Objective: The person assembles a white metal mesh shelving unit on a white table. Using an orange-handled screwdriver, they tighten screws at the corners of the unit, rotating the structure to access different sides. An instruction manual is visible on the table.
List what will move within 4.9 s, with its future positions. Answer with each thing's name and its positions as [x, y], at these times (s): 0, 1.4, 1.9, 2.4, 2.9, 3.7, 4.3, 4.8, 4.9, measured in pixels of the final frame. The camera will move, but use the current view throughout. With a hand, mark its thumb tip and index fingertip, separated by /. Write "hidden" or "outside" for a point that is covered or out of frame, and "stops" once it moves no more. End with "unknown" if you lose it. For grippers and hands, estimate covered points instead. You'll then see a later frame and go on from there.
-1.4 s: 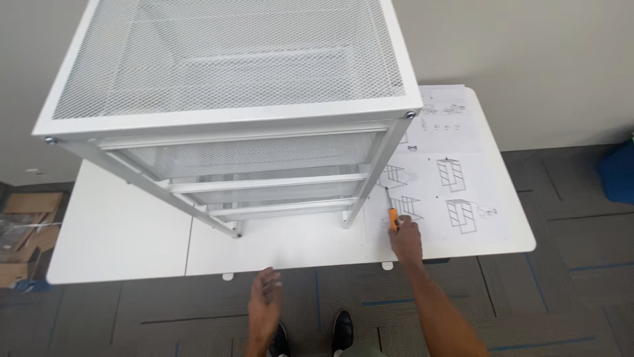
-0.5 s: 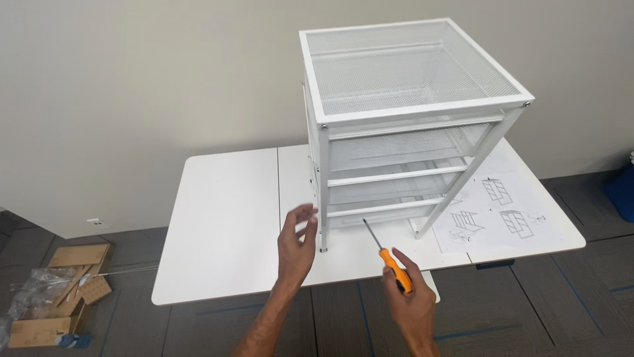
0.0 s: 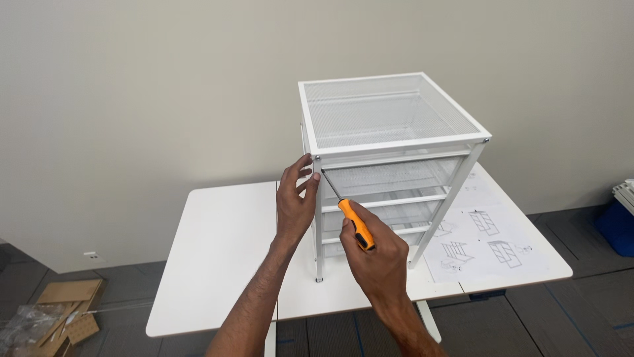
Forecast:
orange-handled screwdriver: [346, 207] [332, 185] [334, 191] stops
right hand: [348, 223]/[350, 203] [330, 192]/[336, 181] [333, 204]/[341, 187] [330, 199]/[337, 187] [332, 197]/[341, 188] [333, 207]/[333, 186] [335, 208]/[336, 187] [339, 211]/[332, 197] [332, 203]/[331, 196]

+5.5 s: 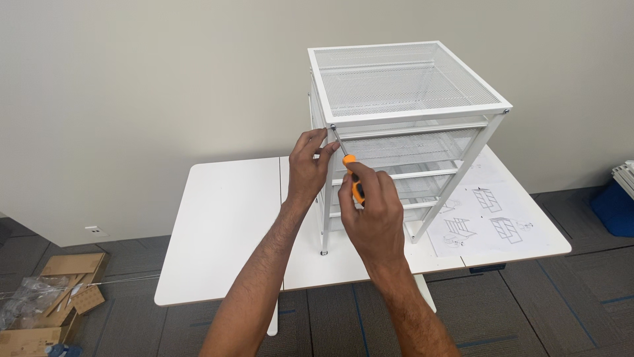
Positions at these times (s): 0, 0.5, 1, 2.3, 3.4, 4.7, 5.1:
orange-handled screwdriver: [351, 162] [354, 163] [355, 162] [356, 168] [355, 165] [375, 212] [338, 265]
small metal screw: [333, 128] [333, 129] [333, 128] [333, 128] [334, 129] [338, 175] [310, 243]
left hand: [335, 142]/[328, 129] [336, 143]/[328, 130] [335, 142]/[329, 130] [335, 141]/[328, 128] [336, 142]/[329, 129] [325, 158]/[317, 137] [275, 248]/[276, 237]
right hand: [350, 177]/[351, 164] [359, 179]/[357, 159] [358, 178]/[358, 155] [357, 179]/[363, 156] [347, 172]/[361, 161] [376, 225]/[384, 212] [342, 271]/[341, 265]

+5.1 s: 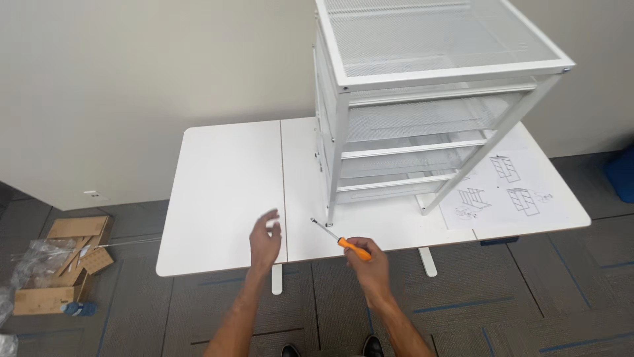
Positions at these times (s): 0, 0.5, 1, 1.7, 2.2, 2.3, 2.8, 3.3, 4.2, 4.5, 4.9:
orange-handled screwdriver: [344, 243] [291, 242] [296, 246] [361, 243] [570, 164] [609, 138] outside outside outside outside outside
small metal screw: [313, 220] [268, 229] [268, 235] [269, 227] stops
small metal screw: [567, 70] [567, 70] [567, 70] [567, 70] [567, 70] [567, 70] [567, 70] [568, 72] [576, 70] stops
left hand: [276, 222]/[277, 210] [272, 256]/[272, 254] [268, 236]/[272, 233] [307, 250]/[304, 261] [510, 139]/[502, 129] [542, 108]/[524, 96] [550, 64]/[527, 73] [541, 64]/[533, 77] [531, 69]/[533, 78] [532, 68]/[536, 86] [539, 67]/[539, 87]
right hand: [347, 250]/[346, 243] [292, 244]/[295, 241] [294, 250]/[298, 246] [364, 253]/[363, 243] [570, 181]/[580, 165] [615, 154]/[622, 142] outside outside outside outside outside

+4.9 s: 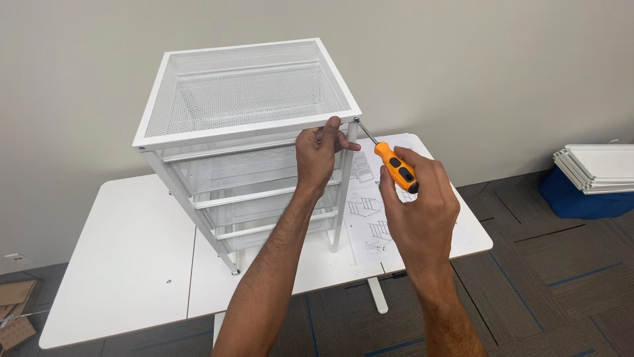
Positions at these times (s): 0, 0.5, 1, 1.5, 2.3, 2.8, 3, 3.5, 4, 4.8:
left hand: [334, 118]/[348, 133] [333, 119]/[344, 126] [333, 119]/[344, 125] [333, 120]/[344, 126] [334, 118]/[345, 125] stops
right hand: [387, 172]/[400, 149] [389, 169]/[386, 154] [391, 182]/[393, 158] [381, 185]/[396, 155] [390, 185]/[396, 155] [389, 181]/[412, 151] [391, 187]/[401, 157] [391, 180]/[404, 155] [390, 191]/[394, 166] [397, 184]/[391, 169]

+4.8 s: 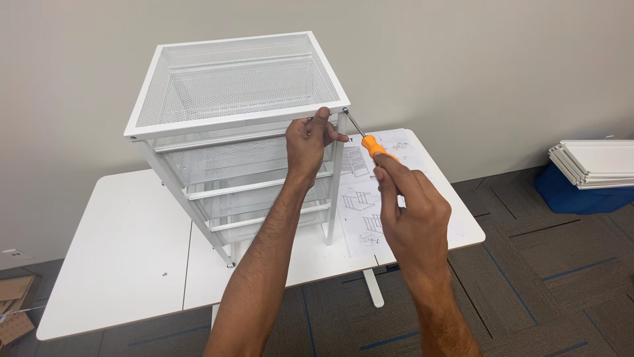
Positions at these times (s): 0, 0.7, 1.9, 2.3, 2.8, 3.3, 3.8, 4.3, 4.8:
right hand: [383, 170]/[377, 156] [381, 174]/[376, 158] [385, 184]/[383, 158] [371, 178]/[390, 155] [378, 171]/[379, 154] [379, 179]/[387, 151] [387, 173]/[394, 141] [387, 168]/[390, 146] [383, 178]/[387, 152]

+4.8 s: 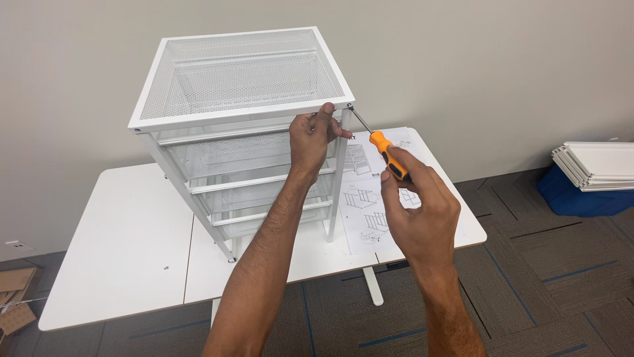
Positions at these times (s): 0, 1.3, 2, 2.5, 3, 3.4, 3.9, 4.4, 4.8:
orange-handled screwdriver: [378, 140] [378, 144] [377, 143] [377, 142] [377, 146] [380, 142] [385, 151] [389, 167] [394, 197]
small metal screw: [351, 107] [350, 108] [350, 108] [350, 108] [351, 108] [353, 107] [361, 122] [368, 146] [375, 180]
white mesh top panel: [241, 73] [241, 73] [241, 73] [241, 73] [241, 73] [241, 73] [241, 73] [241, 73] [242, 86]
right hand: [387, 174]/[391, 148] [391, 176]/[396, 150] [385, 172]/[408, 146] [388, 176]/[391, 149] [381, 177]/[404, 149] [388, 178]/[397, 150] [392, 184]/[404, 158] [397, 191]/[408, 171] [402, 215]/[407, 200]

